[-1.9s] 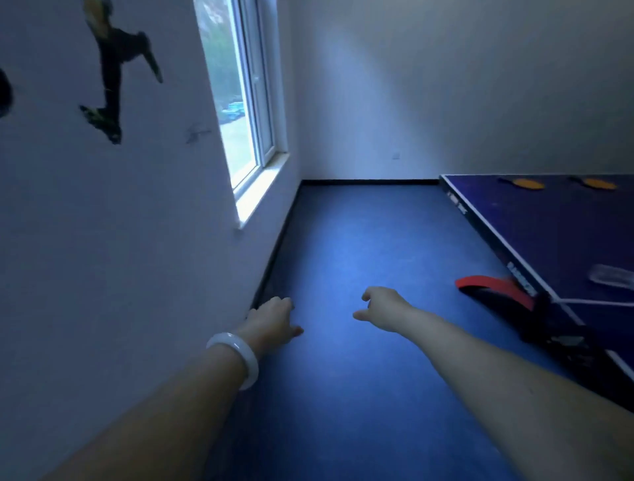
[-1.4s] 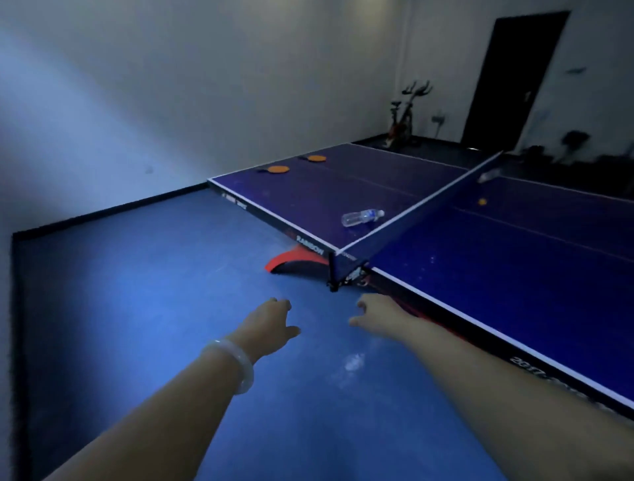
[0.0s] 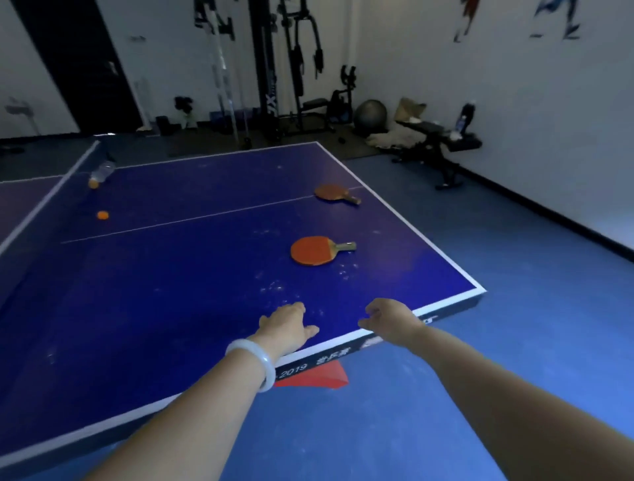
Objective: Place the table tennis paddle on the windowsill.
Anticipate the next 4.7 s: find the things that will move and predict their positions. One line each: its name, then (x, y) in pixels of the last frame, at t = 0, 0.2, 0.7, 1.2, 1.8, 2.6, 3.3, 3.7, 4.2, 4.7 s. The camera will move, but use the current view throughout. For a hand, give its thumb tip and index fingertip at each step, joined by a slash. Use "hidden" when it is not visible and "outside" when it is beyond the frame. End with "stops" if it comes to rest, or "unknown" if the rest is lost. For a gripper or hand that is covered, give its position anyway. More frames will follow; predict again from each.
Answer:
dark red table tennis paddle: (334, 193) (334, 193) (334, 193) (334, 193) (334, 193) (334, 193) (332, 192) (337, 201) (336, 216) (340, 220)
left hand: (316, 325)/(301, 309) (373, 309)/(359, 296) (440, 278)/(420, 273) (427, 226)/(409, 228) (423, 212)/(405, 219) (373, 207)/(355, 208) (363, 220)/(343, 225) (360, 219)/(343, 221) (343, 237)/(338, 249) (351, 244)/(351, 247)
right hand: (357, 320)/(366, 309) (403, 313)/(410, 301) (477, 279)/(473, 273) (451, 224)/(446, 220) (428, 204)/(421, 205) (374, 195)/(368, 195) (346, 203)/(346, 201) (357, 210)/(357, 210) (360, 223)/(357, 223) (363, 226)/(362, 225)

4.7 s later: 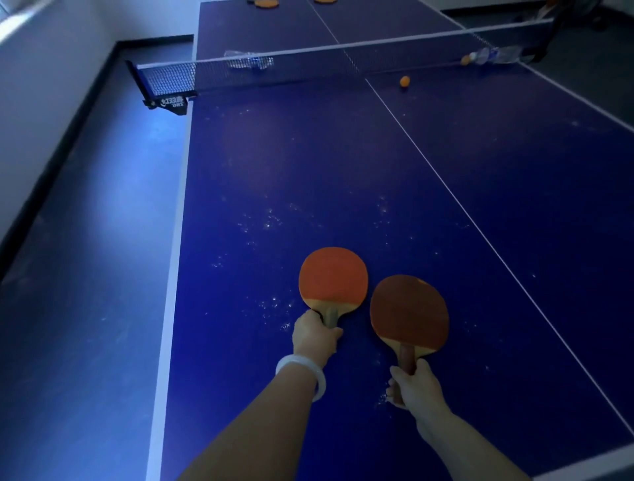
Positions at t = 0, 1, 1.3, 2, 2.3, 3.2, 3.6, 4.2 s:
dark red table tennis paddle: (409, 317) (304, 405) outside outside outside outside (1, 37) (0, 13)
bright red table tennis paddle: (333, 283) (215, 448) outside outside outside outside outside outside
left hand: (338, 330)/(325, 326) outside outside outside outside outside outside outside
right hand: (395, 370)/(399, 368) outside outside outside outside outside (17, 58)/(18, 56) (19, 28)/(21, 29)

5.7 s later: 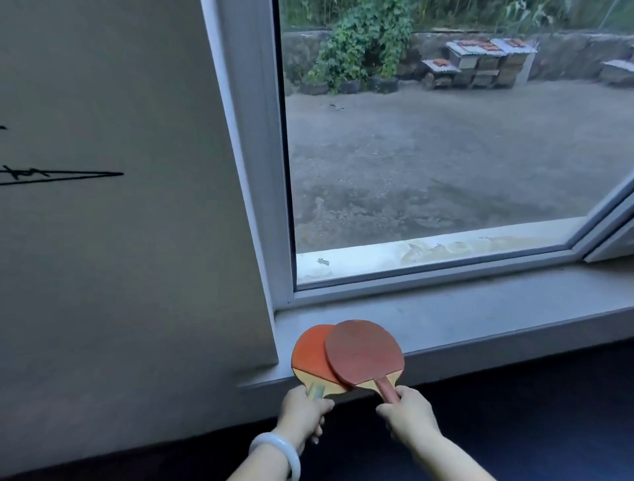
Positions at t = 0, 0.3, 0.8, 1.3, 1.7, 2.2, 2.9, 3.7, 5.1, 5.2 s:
dark red table tennis paddle: (365, 355) (344, 341) (330, 332) (325, 333) stops
bright red table tennis paddle: (316, 358) (304, 348) (300, 345) (296, 347) (298, 360) (303, 372) hidden hidden hidden hidden
left hand: (329, 405)/(318, 404) (325, 384)/(315, 386) (327, 370)/(315, 374) (308, 379)/(302, 374) (303, 386)/(301, 371) (301, 384)/(303, 366) (368, 363)/(372, 352) outside unknown
right hand: (388, 413)/(387, 411) (363, 388)/(367, 387) (344, 377)/(349, 378) (332, 384)/(337, 381) (326, 385)/(333, 383) (332, 388)/(334, 382) (425, 391)/(425, 380) unknown

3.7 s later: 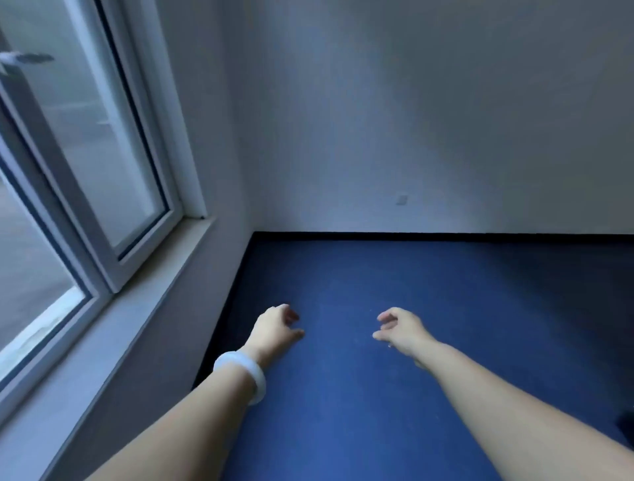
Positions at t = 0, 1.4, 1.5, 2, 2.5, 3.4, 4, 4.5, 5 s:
left hand: (301, 331)/(297, 319) outside outside outside outside outside outside outside unknown
right hand: (376, 335)/(379, 323) outside outside outside outside outside outside outside outside

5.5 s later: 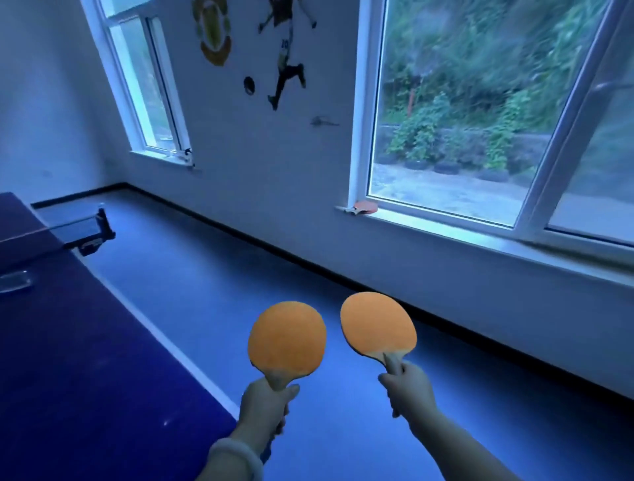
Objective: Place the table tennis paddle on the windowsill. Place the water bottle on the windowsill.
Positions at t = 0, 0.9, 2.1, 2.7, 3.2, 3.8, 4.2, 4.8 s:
orange table tennis paddle: (378, 327) (405, 203) (365, 181) (367, 188) (366, 190) (365, 189) (365, 187) (355, 177)
orange table tennis paddle: (286, 342) (369, 209) (352, 177) (358, 185) (356, 188) (356, 190) (355, 186) (348, 180)
left hand: (295, 388)/(286, 404) (368, 233)/(363, 235) (355, 195)/(352, 195) (360, 203)/(357, 202) (356, 206)/(354, 205) (354, 208)/(354, 208) (351, 203)/(352, 202) (299, 185)/(296, 184)
right hand: (390, 385)/(392, 385) (408, 234)/(411, 232) (366, 200)/(368, 199) (367, 206)/(368, 206) (364, 207)/(365, 209) (360, 207)/(362, 208) (364, 203)/(367, 204) (314, 181)/(316, 182)

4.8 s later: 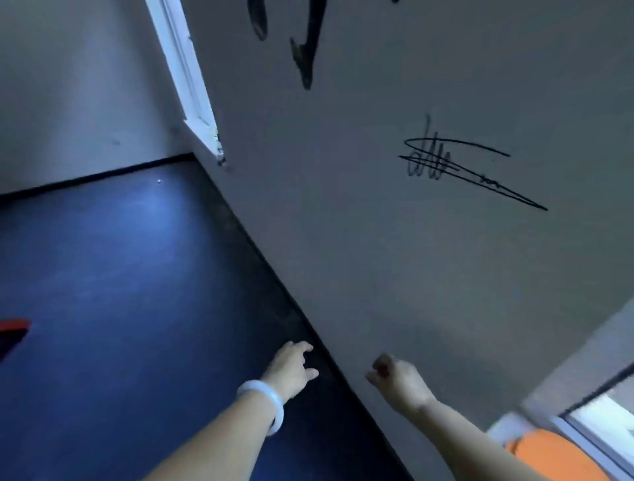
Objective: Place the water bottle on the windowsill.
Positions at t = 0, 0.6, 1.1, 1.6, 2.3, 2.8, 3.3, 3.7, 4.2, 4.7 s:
left hand: (315, 369)/(313, 347) outside outside outside outside outside outside outside outside outside
right hand: (367, 372)/(375, 374) (57, 322)/(75, 313) outside outside outside outside outside outside outside outside

